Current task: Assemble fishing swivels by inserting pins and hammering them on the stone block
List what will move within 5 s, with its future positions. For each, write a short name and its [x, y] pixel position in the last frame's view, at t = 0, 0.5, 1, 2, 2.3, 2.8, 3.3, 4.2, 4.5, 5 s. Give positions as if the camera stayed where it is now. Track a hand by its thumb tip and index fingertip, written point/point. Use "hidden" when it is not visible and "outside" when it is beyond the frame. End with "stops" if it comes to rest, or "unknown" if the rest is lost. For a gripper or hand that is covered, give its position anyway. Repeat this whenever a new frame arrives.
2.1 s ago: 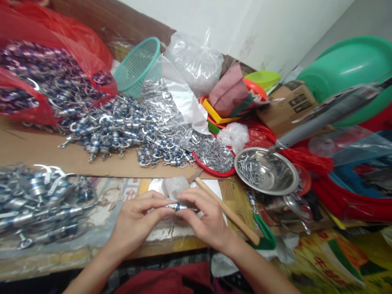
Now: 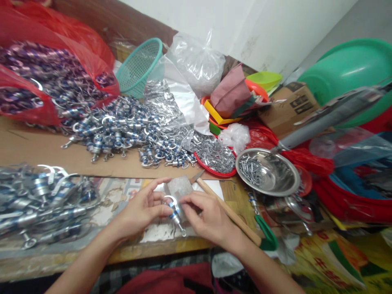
small hammer with wooden handle: [227, 209] [227, 209] [227, 209] [219, 220] [224, 210] [217, 211] [224, 198] stops
silver and blue swivel with hooks: [175, 216] [174, 216] [175, 216] [175, 215] [174, 215] [175, 216] [180, 217] [180, 210] [176, 207] [181, 208]
left hand: [176, 208]/[172, 181] [175, 209]/[172, 181] [176, 210]/[172, 181] [175, 210]/[170, 180] [174, 211]/[171, 183] [175, 210]/[171, 182] [179, 213]/[179, 214] [180, 210]/[178, 189] [180, 211]/[180, 197] [175, 204]/[176, 207]
right hand: [185, 207]/[176, 208] [176, 206]/[172, 205] [176, 205]/[171, 205] [220, 229]/[200, 211] [219, 213]/[213, 195] [212, 211]/[203, 193] [216, 162]/[214, 159] [186, 202]/[188, 190] [184, 206]/[189, 194] [185, 220]/[187, 208]

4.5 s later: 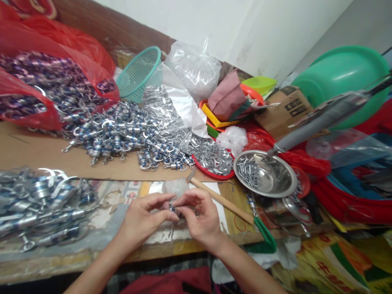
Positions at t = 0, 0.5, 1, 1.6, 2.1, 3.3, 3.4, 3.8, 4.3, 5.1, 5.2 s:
silver and blue swivel with hooks: [173, 208] [178, 209] [173, 211] [165, 217] [167, 212] [178, 212] stops
left hand: [176, 212]/[177, 199] [172, 205]/[173, 208] [170, 206]/[172, 213] [166, 210]/[168, 209] [170, 214]/[165, 187] [181, 215]/[175, 182] stops
right hand: [180, 208]/[185, 195] [182, 222]/[183, 209] [187, 223]/[174, 217] [179, 221]/[166, 216] [173, 221]/[181, 197] [204, 177]/[200, 178] [191, 194]/[188, 196] [181, 207]/[178, 211] [184, 201]/[176, 203] [204, 197]/[195, 189] [208, 193]/[206, 186]

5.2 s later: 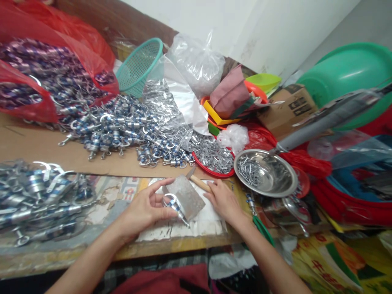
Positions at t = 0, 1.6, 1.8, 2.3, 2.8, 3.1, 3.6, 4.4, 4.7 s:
small hammer with wooden handle: [219, 196] [229, 206] stops
silver and blue swivel with hooks: hidden hidden hidden [177, 197] [182, 202] [181, 199] [182, 201] [178, 206] [182, 213]
right hand: [208, 191]/[206, 184] [215, 175]/[211, 170] [209, 163]/[210, 158] [213, 159]/[210, 160] [213, 162]/[207, 159] [188, 192]/[176, 196] [185, 206]/[182, 199] [189, 212]/[177, 207] [201, 181]/[196, 179]

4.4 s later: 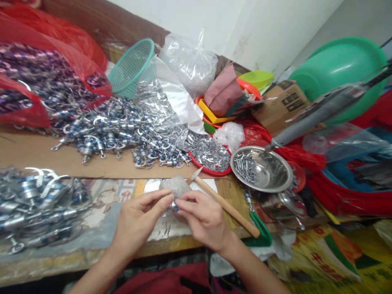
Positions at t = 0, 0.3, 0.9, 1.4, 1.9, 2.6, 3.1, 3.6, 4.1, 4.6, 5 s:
small hammer with wooden handle: [225, 204] [225, 204] [225, 204] [225, 204] [225, 204] [229, 214] [219, 209] [219, 205] stops
silver and blue swivel with hooks: [174, 206] [178, 212] [177, 215] [176, 215] [174, 212] [176, 215] [176, 216] [180, 210] stops
left hand: [174, 201]/[173, 193] [177, 208]/[168, 186] [176, 209]/[168, 181] [177, 209]/[167, 181] [176, 211]/[167, 182] [175, 211]/[166, 182] [176, 212]/[169, 186] [175, 207]/[175, 209] [176, 208]/[177, 196] [176, 208]/[180, 204] [175, 202]/[176, 209]
right hand: [184, 211]/[172, 207] [197, 180]/[192, 178] [211, 161]/[207, 156] [183, 198]/[175, 201] [186, 219]/[171, 209] [220, 215]/[213, 194] [213, 210]/[207, 193] [214, 163]/[209, 162] [206, 167]/[202, 169] [181, 205]/[181, 199] [189, 220]/[175, 216]

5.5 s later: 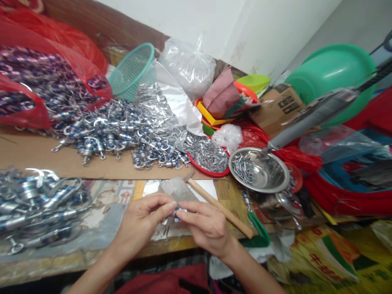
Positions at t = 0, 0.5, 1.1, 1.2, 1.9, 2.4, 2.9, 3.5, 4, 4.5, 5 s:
small hammer with wooden handle: [219, 206] [219, 206] [219, 206] [219, 206] [219, 206] [219, 206] [219, 206] [219, 206] [216, 204] [227, 210] [217, 212]
left hand: [175, 205]/[176, 213] [176, 212]/[169, 187] [175, 208]/[167, 185] [175, 208]/[167, 184] [175, 210]/[168, 185] [175, 209]/[169, 185] [175, 210]/[168, 185] [175, 211]/[168, 185] [176, 210]/[169, 185] [176, 209]/[167, 183] [175, 210]/[169, 188]
right hand: [189, 218]/[172, 217] [188, 201]/[184, 198] [213, 162]/[208, 159] [207, 171]/[202, 169] [182, 216]/[172, 211] [182, 207]/[171, 202] [182, 205]/[173, 205] [175, 205]/[171, 207] [199, 189]/[198, 185] [220, 216]/[211, 196] [213, 215]/[208, 198]

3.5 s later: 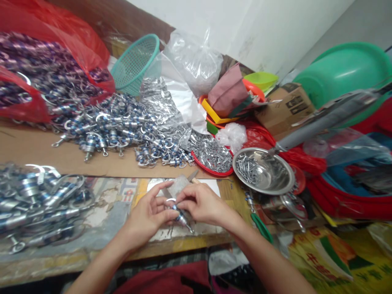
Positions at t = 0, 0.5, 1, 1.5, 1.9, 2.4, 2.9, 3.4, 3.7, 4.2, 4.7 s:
small hammer with wooden handle: [222, 207] [223, 205] [240, 216] [227, 216] [230, 211] stops
silver and blue swivel with hooks: [180, 216] [182, 217] [181, 216] [181, 215] [183, 214] [185, 214] [184, 212] [186, 215] [185, 215] [181, 226] [184, 221]
left hand: [181, 212]/[173, 184] [182, 211]/[173, 184] [182, 210]/[172, 182] [182, 211]/[174, 187] [180, 212]/[180, 213] [181, 214]/[184, 209] [179, 210]/[181, 190] [182, 216]/[192, 215] [182, 213]/[188, 216] [183, 216]/[187, 218] [184, 217]/[177, 191]
right hand: [180, 206]/[176, 208] [204, 189]/[203, 185] [227, 218]/[219, 198] [218, 216]/[213, 199] [213, 168]/[210, 165] [218, 161]/[214, 159] [187, 206]/[188, 188] [194, 214]/[193, 199] [196, 227]/[187, 220] [193, 225]/[182, 222] [212, 164]/[206, 162]

